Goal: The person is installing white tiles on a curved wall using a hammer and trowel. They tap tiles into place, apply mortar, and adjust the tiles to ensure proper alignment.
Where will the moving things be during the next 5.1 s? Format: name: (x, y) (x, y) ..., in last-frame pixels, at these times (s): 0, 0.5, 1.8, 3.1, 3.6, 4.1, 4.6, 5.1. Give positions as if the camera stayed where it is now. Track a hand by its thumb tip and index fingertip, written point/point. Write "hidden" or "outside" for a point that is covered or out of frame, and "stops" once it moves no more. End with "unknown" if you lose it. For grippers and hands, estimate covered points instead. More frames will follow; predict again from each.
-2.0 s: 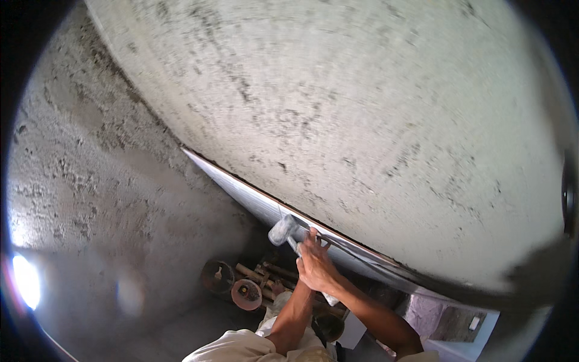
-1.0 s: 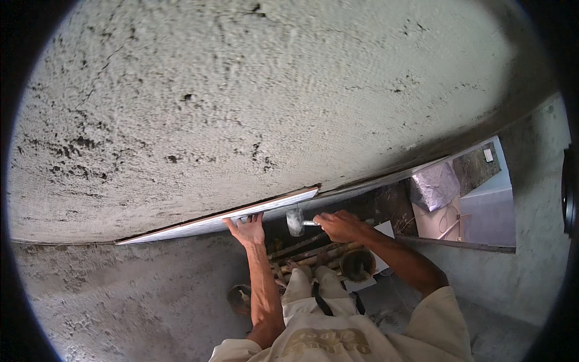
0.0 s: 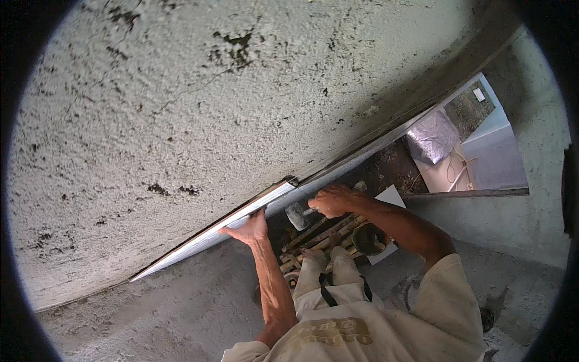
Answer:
white rubber mallet: (304, 214) (300, 211) (304, 216) (290, 226) (300, 212) (299, 207) (316, 238) (332, 246)
left hand: (218, 232)/(242, 206) (213, 233)/(240, 207) (213, 230)/(242, 202) (203, 238)/(221, 224) (226, 218)/(253, 199) (225, 220)/(250, 198) (263, 214)/(263, 215) (293, 185)/(299, 197)
right hand: (325, 208)/(319, 205) (321, 209)/(317, 204) (324, 212)/(320, 209) (312, 224)/(311, 219) (325, 205)/(322, 202) (322, 203)/(318, 197) (335, 239)/(333, 234) (344, 253)/(343, 248)

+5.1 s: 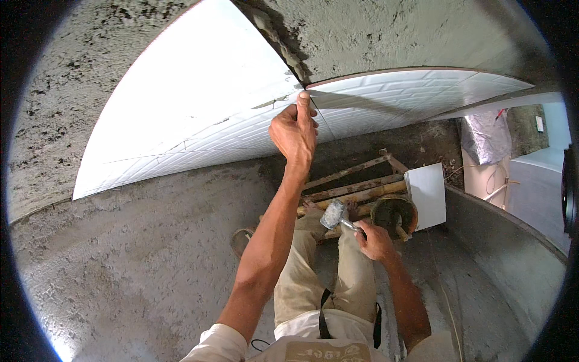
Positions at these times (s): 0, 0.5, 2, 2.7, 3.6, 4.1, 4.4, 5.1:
white rubber mallet: (342, 220) (353, 216) (358, 205) (363, 208) (355, 205) (355, 205) (355, 205) hidden
left hand: (304, 92)/(312, 119) (299, 99)/(312, 121) (292, 266)/(281, 264) (291, 260)/(285, 262) (301, 271)/(299, 275) (312, 277)/(312, 280) (321, 275)/(320, 277) (319, 265)/(316, 265)
right hand: (357, 232)/(358, 225) (363, 231)/(365, 222) (354, 225)/(361, 218) (363, 221)/(369, 215) (281, 225)/(282, 224) (260, 243)/(260, 242) (267, 249)/(267, 248) (265, 248)/(271, 246)

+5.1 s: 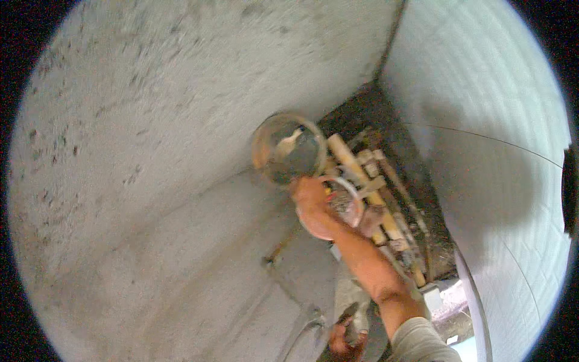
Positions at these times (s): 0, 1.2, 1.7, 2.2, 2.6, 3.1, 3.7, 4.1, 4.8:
metal putty knife: (294, 181) outside hidden hidden hidden hidden hidden hidden hidden
left hand: (366, 329)/(355, 314) (322, 287)/(317, 282) (347, 311)/(339, 294) (336, 320)/(328, 303) (336, 322)/(329, 306) (355, 322)/(343, 306) (361, 318)/(351, 306) (360, 316)/(351, 305) (366, 316)/(357, 301)
right hand: (297, 184)/(304, 188) outside unknown

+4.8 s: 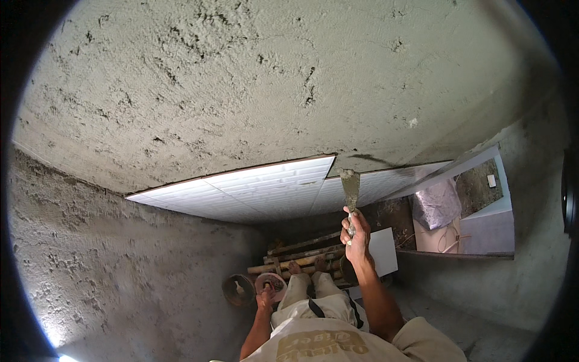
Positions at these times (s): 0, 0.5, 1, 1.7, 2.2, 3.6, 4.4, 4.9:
metal putty knife: (351, 199) (339, 197) (301, 241) (281, 252) (280, 256) (279, 275) (299, 260) (368, 268)
left hand: (268, 285)/(270, 287) (269, 288)/(272, 289) (284, 296)/(286, 295) (305, 306)/(306, 307) (317, 305)/(317, 307) (318, 307)/(318, 309) (312, 312)/(312, 314) (293, 309)/(291, 313)
right hand: (354, 213)/(345, 208) (344, 215)/(333, 210) (312, 252)/(307, 249) (290, 257)/(288, 259) (288, 260)/(287, 262) (285, 272)/(284, 270) (304, 262)/(305, 262) (367, 270)/(368, 272)

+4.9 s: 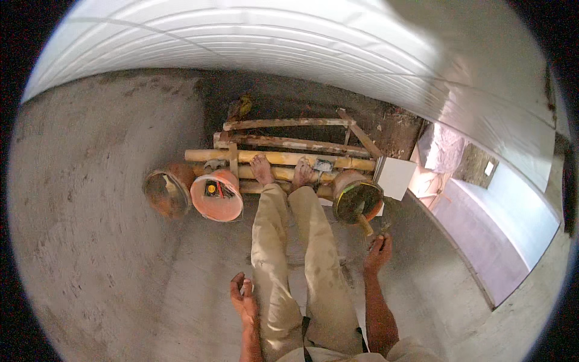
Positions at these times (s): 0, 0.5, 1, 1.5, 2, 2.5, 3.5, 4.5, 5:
metal putty knife: (382, 230) (348, 220) (342, 230) (341, 254) (227, 180) (181, 203) hidden hidden hidden
wooden-handled trowel: (362, 219) (362, 219) (362, 219) (362, 219) (362, 219) (362, 219) (362, 219) (361, 232) (365, 227)
left hand: (247, 279)/(242, 275) (239, 280)/(233, 277) (235, 277)/(231, 273) (240, 278)/(236, 273) (250, 278)/(247, 276) (264, 282)/(264, 281) (241, 279)/(235, 275) (230, 270)/(224, 264) (234, 269)/(226, 263)
right hand: (381, 235)/(378, 236) (344, 228)/(350, 226) (330, 244)/(339, 241) (334, 258)/(341, 251) (240, 192)/(239, 184) (180, 208)/(183, 203) (307, 199)/(308, 197) (360, 241)/(363, 243) (366, 227)/(365, 234)

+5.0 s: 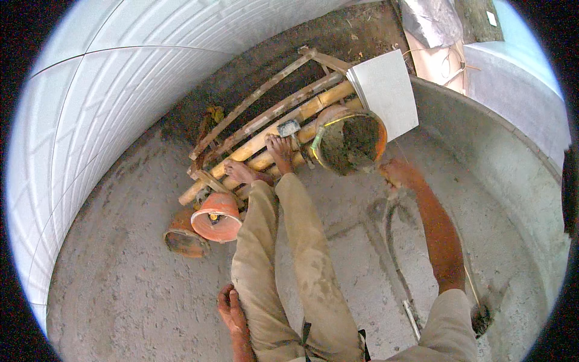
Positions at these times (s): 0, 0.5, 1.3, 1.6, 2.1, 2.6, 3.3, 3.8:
wooden-handled trowel: (376, 168) (355, 161) (350, 160) (346, 165) (350, 162) (352, 146) (370, 161) (357, 150)
right hand: (380, 167)/(384, 175) (366, 153)/(362, 159) (366, 158)/(357, 164) (356, 165)/(352, 175) (366, 165)/(358, 172) (373, 148)/(363, 154) (380, 182)/(390, 171) (360, 167)/(364, 151)

